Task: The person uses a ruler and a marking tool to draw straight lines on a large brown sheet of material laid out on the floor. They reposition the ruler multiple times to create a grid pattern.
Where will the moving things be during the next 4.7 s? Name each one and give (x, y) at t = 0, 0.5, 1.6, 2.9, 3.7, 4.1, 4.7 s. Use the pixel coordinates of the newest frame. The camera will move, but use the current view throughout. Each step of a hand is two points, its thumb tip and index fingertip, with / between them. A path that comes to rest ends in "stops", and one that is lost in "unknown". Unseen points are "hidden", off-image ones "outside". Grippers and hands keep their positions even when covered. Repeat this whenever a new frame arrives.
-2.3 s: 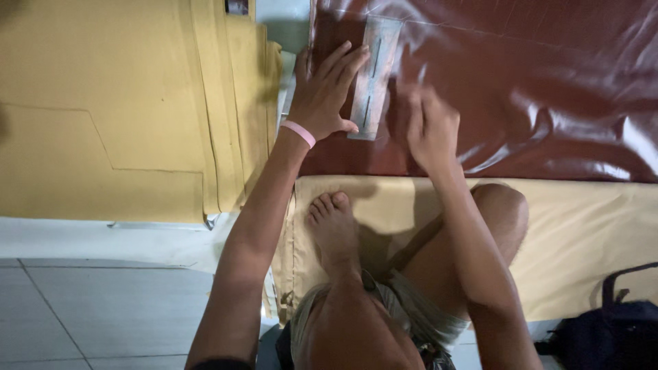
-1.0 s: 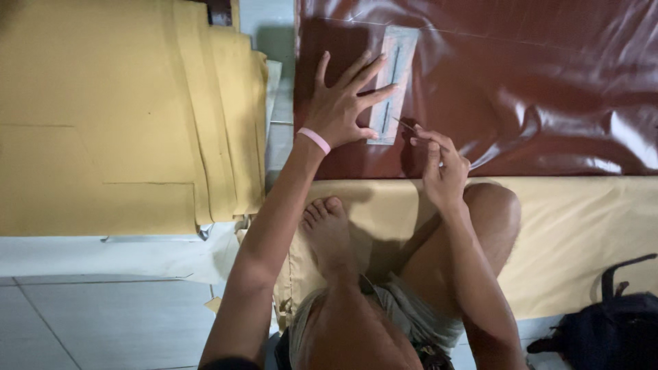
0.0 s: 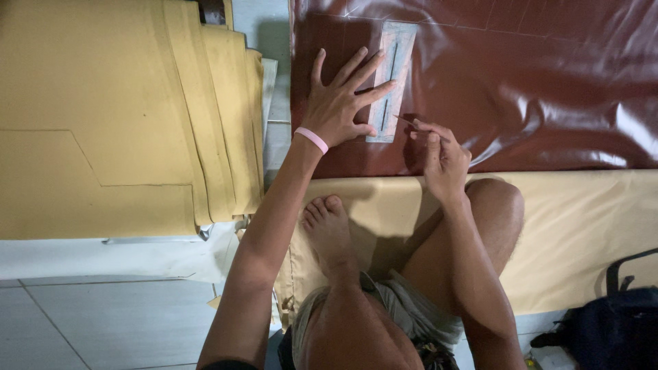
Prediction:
slotted rectangular ruler template: (391, 82) (390, 82) (391, 82) (420, 86) stops
thin metal marking tool: (404, 119) (428, 60) hidden (426, 126) (425, 125) (435, 118) hidden
left hand: (374, 140)/(394, 90) (371, 138)/(392, 86) (372, 140)/(396, 78) (399, 141)/(424, 83) stops
right hand: (431, 131)/(424, 123) (452, 72)/(443, 60) (431, 128)/(424, 120) (456, 138)/(445, 130) (454, 135)/(443, 129) (462, 128)/(453, 119) (435, 159)/(429, 141)

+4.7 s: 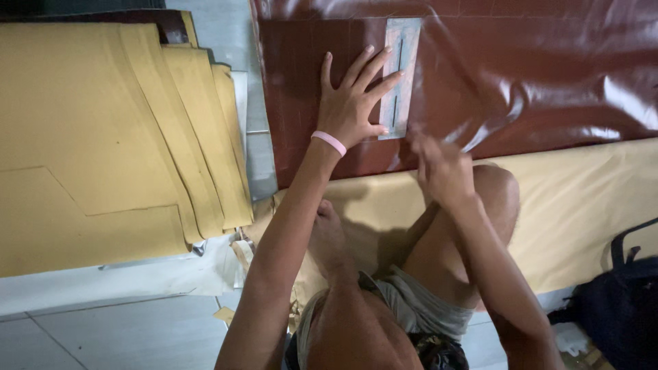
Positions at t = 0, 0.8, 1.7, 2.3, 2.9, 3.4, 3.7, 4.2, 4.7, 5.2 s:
slotted rectangular ruler template: (399, 78) (399, 77) (398, 79) (427, 78) (421, 75) stops
thin metal marking tool: hidden hidden (403, 139) (634, 160) (469, 135) (472, 91) (468, 27) (432, 140) (447, 124) (455, 120)
left hand: (382, 138)/(401, 78) (385, 135)/(393, 63) (384, 136)/(390, 62) (414, 128)/(435, 72) (406, 129)/(427, 71) (400, 132)/(422, 73) (400, 132)/(422, 73) (401, 132)/(424, 73) (401, 131)/(423, 72) (401, 128)/(412, 48)
right hand: (423, 149)/(415, 132) (436, 81)/(426, 74) (423, 153)/(414, 143) outside/(644, 186) (496, 147)/(482, 142) (501, 104)/(488, 96) (483, 52)/(480, 38) (456, 151)/(442, 135) (466, 136)/(455, 125) (453, 122)/(443, 107)

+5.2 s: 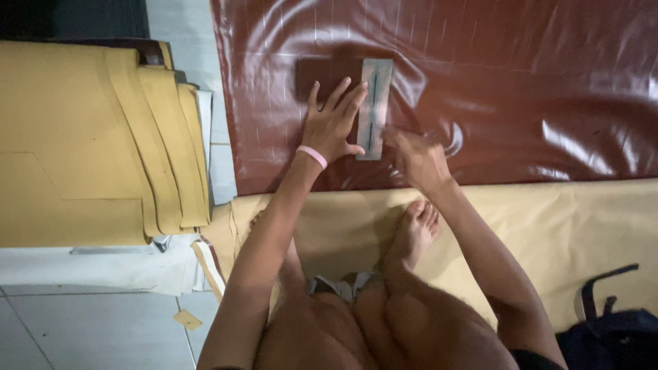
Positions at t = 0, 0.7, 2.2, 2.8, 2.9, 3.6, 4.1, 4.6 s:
slotted rectangular ruler template: (373, 109) (405, 110) (397, 112) (398, 112) (397, 112) (397, 112) (397, 111) (415, 108)
thin metal marking tool: (403, 151) (410, 146) (431, 108) (404, 176) (400, 178) (413, 177) (423, 176) (424, 170)
left hand: (361, 155)/(365, 87) (388, 158)/(407, 106) (384, 160)/(400, 108) (385, 161)/(402, 107) (383, 161)/(402, 107) (382, 160)/(387, 91) (381, 162)/(401, 109) (373, 129)/(390, 89)
right hand: (400, 152)/(388, 138) (426, 162)/(420, 152) (444, 120)/(440, 110) (424, 180)/(414, 167) (414, 186)/(401, 171) (420, 129)/(410, 117) (438, 158)/(431, 152) (419, 159)/(427, 119)

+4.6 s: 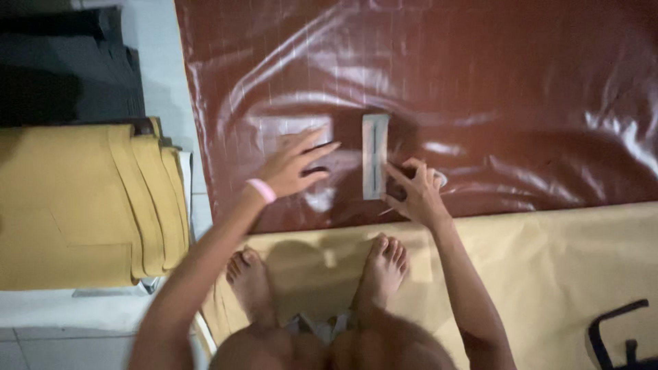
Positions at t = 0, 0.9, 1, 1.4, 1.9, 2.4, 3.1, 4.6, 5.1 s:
thin metal marking tool: (389, 211) (387, 212) (386, 213) (387, 214) (386, 214) (387, 215) (400, 122) (383, 172) (394, 198)
left hand: (329, 177)/(339, 143) (365, 189)/(364, 141) (364, 190)/(364, 141) (361, 193)/(362, 140) (362, 194)/(362, 143) (363, 201)/(361, 142) (364, 198)/(384, 136) (367, 200)/(370, 138) (371, 204)/(382, 156)
right hand: (384, 200)/(385, 165) (380, 203)/(391, 165) (380, 203)/(391, 165) (378, 203)/(388, 167) (379, 205)/(388, 169) (379, 206)/(390, 169) (414, 136)/(407, 123) (403, 185)/(391, 174) (412, 206)/(401, 194)

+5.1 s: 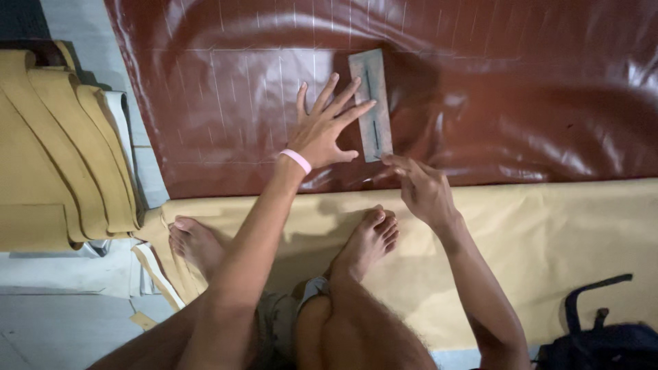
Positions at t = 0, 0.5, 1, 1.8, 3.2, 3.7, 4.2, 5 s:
slotted rectangular ruler template: (372, 105) (399, 104) (394, 108) stops
thin metal marking tool: (381, 158) (404, 163) (404, 164) (408, 164) (432, 97) hidden hidden (401, 129)
left hand: (354, 163)/(371, 104) (387, 158)/(405, 101) (381, 162)/(401, 105) (378, 157)/(402, 108) (379, 156)/(399, 105) (379, 157)/(399, 106) (378, 157)/(399, 105) (379, 157)/(381, 81)
right hand: (402, 169)/(390, 154) (423, 174)/(414, 168) (423, 172)/(415, 167) (428, 170)/(418, 163) (448, 111)/(444, 103) (419, 133)/(413, 115) (412, 183)/(399, 173) (420, 146)/(408, 131)

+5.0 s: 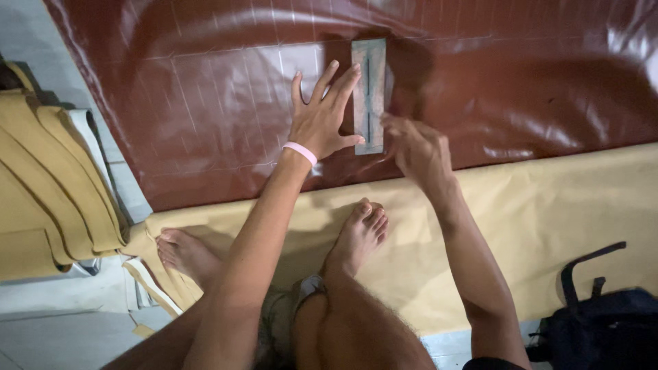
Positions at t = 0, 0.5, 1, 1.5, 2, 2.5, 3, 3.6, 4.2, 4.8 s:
slotted rectangular ruler template: (369, 97) (375, 99) (399, 96) stops
thin metal marking tool: (378, 118) (387, 141) (408, 149) (408, 150) (412, 146) (414, 141) (421, 112) (422, 106) (433, 88) hidden
left hand: (361, 148)/(355, 70) (368, 151)/(382, 91) (386, 147)/(405, 90) stops
right hand: (400, 134)/(386, 120) (411, 153)/(399, 144) (439, 158)/(427, 153) (435, 158)/(424, 153) (443, 154)/(431, 149) (445, 150)/(431, 145) (454, 122)/(442, 116) (453, 115)/(443, 109) (457, 98)/(447, 89) (427, 162)/(417, 146)

